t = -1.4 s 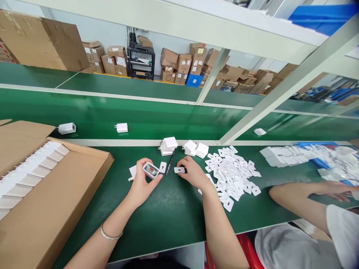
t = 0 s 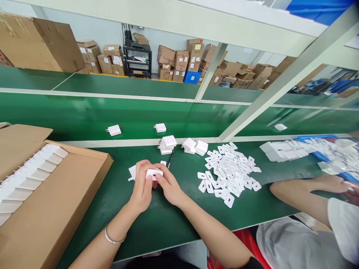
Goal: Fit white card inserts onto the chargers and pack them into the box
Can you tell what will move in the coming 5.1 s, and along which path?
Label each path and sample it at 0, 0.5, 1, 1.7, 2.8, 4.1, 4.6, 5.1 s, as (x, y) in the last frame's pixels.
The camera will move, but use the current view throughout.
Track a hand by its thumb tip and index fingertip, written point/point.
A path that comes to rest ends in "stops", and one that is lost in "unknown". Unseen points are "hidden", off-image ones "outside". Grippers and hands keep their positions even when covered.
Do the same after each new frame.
white charger: (154, 173) (158, 168) (160, 171) (154, 170) outside hidden hidden hidden
white charger: (114, 130) (114, 130) (114, 130) (114, 130) (114, 130) (114, 130) (164, 129) (133, 136)
white slotted insert: (163, 163) hidden hidden hidden (158, 178) hidden (156, 176) (157, 172)
left hand: (149, 175)/(156, 169) (152, 171)/(158, 165) (154, 171)/(160, 169) (161, 175)/(157, 156) outside (145, 128)/(145, 117) (161, 132)/(166, 128) (137, 139)/(138, 134)
right hand: (156, 174)/(151, 170) (158, 173)/(158, 163) (158, 172)/(159, 170) (155, 177)/(155, 166) (157, 178)/(154, 173) unknown

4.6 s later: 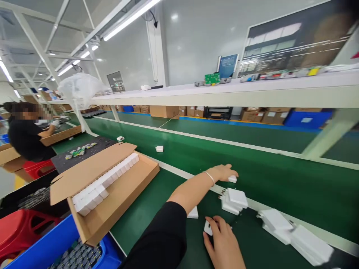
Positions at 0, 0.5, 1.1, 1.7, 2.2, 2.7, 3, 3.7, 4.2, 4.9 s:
white charger: (193, 213) (193, 213) (193, 213) (193, 213) (193, 213) (193, 213) (193, 213) (193, 207) (192, 196) (168, 176)
white charger: (232, 179) (197, 173) (199, 212) (203, 218) (203, 219) (204, 222) (205, 223) (227, 214) (200, 219) (200, 220)
white slotted insert: (209, 228) (211, 224) (216, 220) (203, 222) (201, 225) (201, 233) (200, 234) hidden hidden hidden
left hand: (228, 180)/(237, 178) (200, 177)/(202, 172) (200, 221)/(205, 212) (199, 216)/(209, 220) (197, 218)/(209, 219) (198, 227)/(211, 223) (198, 229)/(212, 227) (194, 213)/(198, 199) (190, 202)/(194, 190) (185, 189)/(189, 178)
right hand: (209, 229)/(206, 219) (211, 229)/(210, 216) (217, 229)/(218, 217) (206, 231)/(206, 215) (207, 224)/(205, 219) (205, 232)/(207, 218) (203, 232)/(207, 221) (222, 222)/(233, 213) (199, 232)/(203, 214) (230, 226)/(237, 222)

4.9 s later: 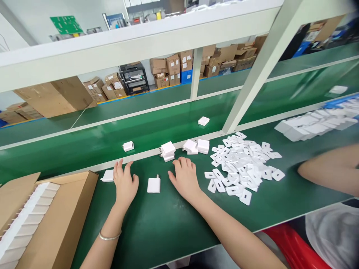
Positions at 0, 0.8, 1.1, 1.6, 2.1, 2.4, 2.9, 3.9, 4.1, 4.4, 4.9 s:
white charger: (128, 146) (128, 146) (156, 137) (143, 169) (144, 184) (143, 187) stops
white slotted insert: hidden hidden (189, 170) (184, 169) (158, 181) (153, 187) stops
left hand: (132, 173)/(131, 162) (149, 147)/(141, 139) (157, 140)/(155, 135) (144, 170)/(145, 161) (152, 189)/(156, 177) (148, 189)/(157, 180) (149, 186)/(158, 182) (148, 191)/(157, 180) (150, 188)/(159, 178) stops
right hand: (171, 171)/(174, 165) (201, 165)/(203, 164) (198, 172)/(191, 167) (188, 170)/(188, 168) (162, 185)/(156, 176) (156, 192)/(148, 184) (155, 193)/(147, 185) (156, 184)/(155, 181) (158, 182)/(157, 179) (158, 182)/(155, 181) (160, 180)/(155, 180)

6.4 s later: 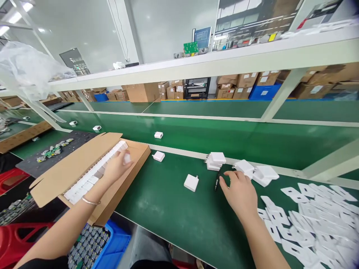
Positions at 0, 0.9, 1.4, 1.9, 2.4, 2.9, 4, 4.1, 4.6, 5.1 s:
white charger: (159, 134) (159, 134) (192, 135) (191, 155) (187, 173) (189, 178) (192, 181) (193, 180) stops
white slotted insert: hidden (220, 183) (220, 179) (219, 183) (194, 182) (190, 186) hidden hidden hidden hidden
white slotted insert: (231, 192) (231, 192) (231, 192) (231, 192) (231, 192) (231, 192) (231, 192) (231, 192) (227, 189) (224, 186)
black pen: (217, 182) (210, 178) (216, 174) stops
left hand: (134, 162)/(130, 156) (145, 148)/(145, 145) (192, 140)/(189, 136) (181, 154)/(188, 158) (182, 176)/(192, 180) (185, 183)/(194, 182) (187, 184)/(198, 182) (189, 184)/(198, 181) (189, 179)/(192, 168) (219, 165)/(223, 153)
right hand: (222, 177)/(225, 174) (219, 183)/(221, 181) (225, 183)/(220, 179) (221, 185)/(223, 187) (195, 185)/(194, 176) (194, 184)/(191, 174) (191, 186)/(193, 180) (191, 186)/(194, 178) (222, 183)/(229, 185) (229, 193)/(223, 183)

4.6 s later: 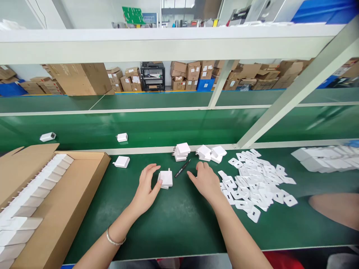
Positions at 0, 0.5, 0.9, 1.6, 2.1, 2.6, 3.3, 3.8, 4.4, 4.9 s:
white charger: (183, 148) (183, 148) (159, 154) (161, 171) (167, 177) (167, 181) (169, 178) (167, 175) (166, 172) (166, 172)
white charger: (181, 154) (182, 154) (160, 159) (157, 159) stops
white charger: (48, 137) (48, 137) (48, 137) (48, 137) (48, 137) (48, 137) (48, 137) (48, 137) (162, 131) (165, 132)
white slotted insert: (194, 175) (193, 173) (193, 170) (191, 167) (172, 178) (170, 182) hidden hidden hidden hidden
left hand: (160, 180)/(161, 167) (185, 155)/(186, 142) (163, 159)/(165, 148) (161, 176)/(166, 165) (163, 180)/(172, 172) (164, 183)/(173, 176) (165, 183)/(174, 176) (161, 175)/(167, 167) (161, 134)/(160, 127) (161, 131)/(160, 128)
right hand: (190, 171)/(196, 170) (197, 178)/(191, 171) (188, 172)/(193, 167) (194, 170)/(192, 172) (175, 176)/(174, 175) (172, 179)/(173, 172) (169, 183)/(169, 173) (167, 181)/(168, 166) (209, 168)/(211, 167) (202, 178)/(199, 171)

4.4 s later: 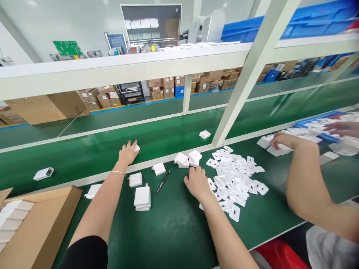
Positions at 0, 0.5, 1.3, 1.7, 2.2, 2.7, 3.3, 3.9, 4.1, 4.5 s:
white charger: (136, 149) (134, 151) (123, 204) (121, 213) (117, 225) (118, 223) (119, 214) stops
white slotted insert: hidden hidden (177, 182) (158, 188) (130, 223) (131, 220) (133, 220) stops
left hand: (138, 151)/(136, 143) (133, 149)/(133, 145) (128, 206)/(133, 193) (125, 219)/(131, 202) (126, 231)/(136, 211) (127, 223)/(135, 209) (125, 223)/(138, 201) (126, 221)/(137, 201) (128, 221)/(139, 202) (130, 221)/(140, 205)
right hand: (187, 176)/(190, 175) (183, 189)/(179, 181) (178, 184)/(178, 179) (158, 191)/(156, 186) (129, 227)/(124, 223) (131, 227)/(124, 219) (134, 222)/(134, 196) (135, 219)/(133, 198) stops

